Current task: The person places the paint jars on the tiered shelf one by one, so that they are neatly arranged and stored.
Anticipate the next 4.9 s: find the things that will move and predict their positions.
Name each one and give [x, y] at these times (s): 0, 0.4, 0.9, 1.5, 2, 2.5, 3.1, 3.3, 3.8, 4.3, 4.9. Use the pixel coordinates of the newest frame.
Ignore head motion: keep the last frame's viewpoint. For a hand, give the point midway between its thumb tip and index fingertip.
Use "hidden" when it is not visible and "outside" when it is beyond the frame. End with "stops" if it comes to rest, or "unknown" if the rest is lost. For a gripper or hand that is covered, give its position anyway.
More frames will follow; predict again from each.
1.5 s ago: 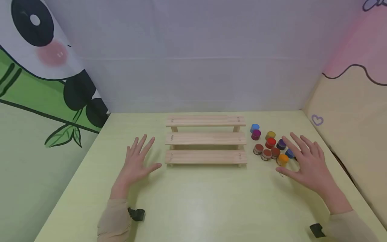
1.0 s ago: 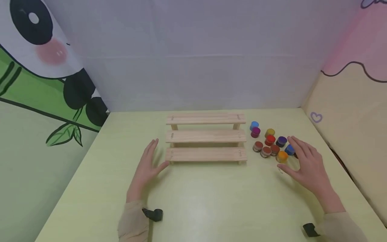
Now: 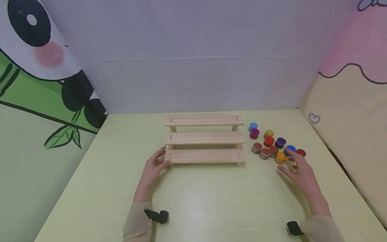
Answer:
orange paint jar: [281, 158] [281, 158] [281, 158] [281, 158] [280, 158] [280, 158] [282, 157] [284, 150] [272, 136] [258, 125] [237, 116]
right hand: [276, 157] [273, 156] [272, 155] [275, 156] [274, 156] [274, 155] [276, 155] [278, 149] [266, 135] [252, 123] [231, 115]

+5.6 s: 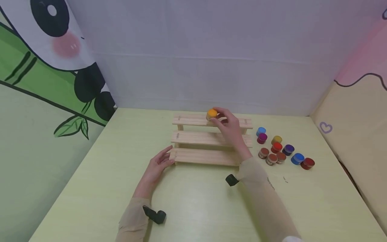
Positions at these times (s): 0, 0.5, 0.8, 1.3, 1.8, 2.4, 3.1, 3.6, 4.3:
orange paint jar: [212, 115] [194, 110] [189, 110] [187, 115] stops
right hand: [206, 114] [189, 109] [184, 109] [181, 114] stops

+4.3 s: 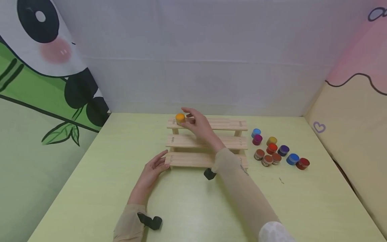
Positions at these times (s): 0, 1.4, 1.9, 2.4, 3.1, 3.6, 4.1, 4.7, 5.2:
right hand: [175, 116] [197, 126] [213, 136] [233, 144] [268, 160] [285, 164] [294, 164] stops

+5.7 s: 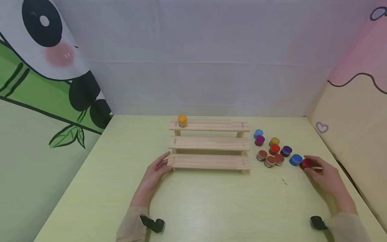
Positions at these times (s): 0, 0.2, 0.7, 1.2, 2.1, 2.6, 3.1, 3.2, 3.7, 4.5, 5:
dark red paint jar: [306, 164] [308, 162] [305, 154] [294, 144] [275, 126] [257, 120] [240, 121] [238, 121] [225, 120] [204, 120] [201, 120]
right hand: [298, 162] [300, 161] [298, 152] [288, 142] [268, 124] [250, 118] [233, 120] [231, 120] [218, 119] [197, 119] [194, 119]

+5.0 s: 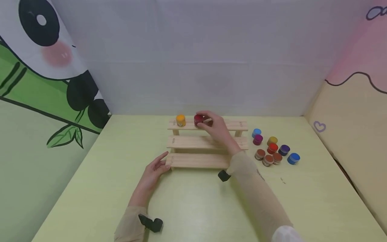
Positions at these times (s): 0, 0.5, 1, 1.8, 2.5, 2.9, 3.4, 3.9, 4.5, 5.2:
right hand: [192, 119] [191, 120] [192, 121] [193, 118] [204, 116] [215, 121] [235, 127] [256, 134] [287, 141] [290, 149]

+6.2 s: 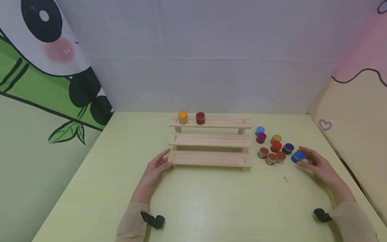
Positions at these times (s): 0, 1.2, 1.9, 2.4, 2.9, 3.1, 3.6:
blue paint jar: [298, 157] [298, 158] [300, 155] [302, 141] [295, 131] [291, 128] [278, 120]
right hand: [292, 154] [291, 156] [292, 153] [294, 140] [287, 130] [284, 126] [270, 118]

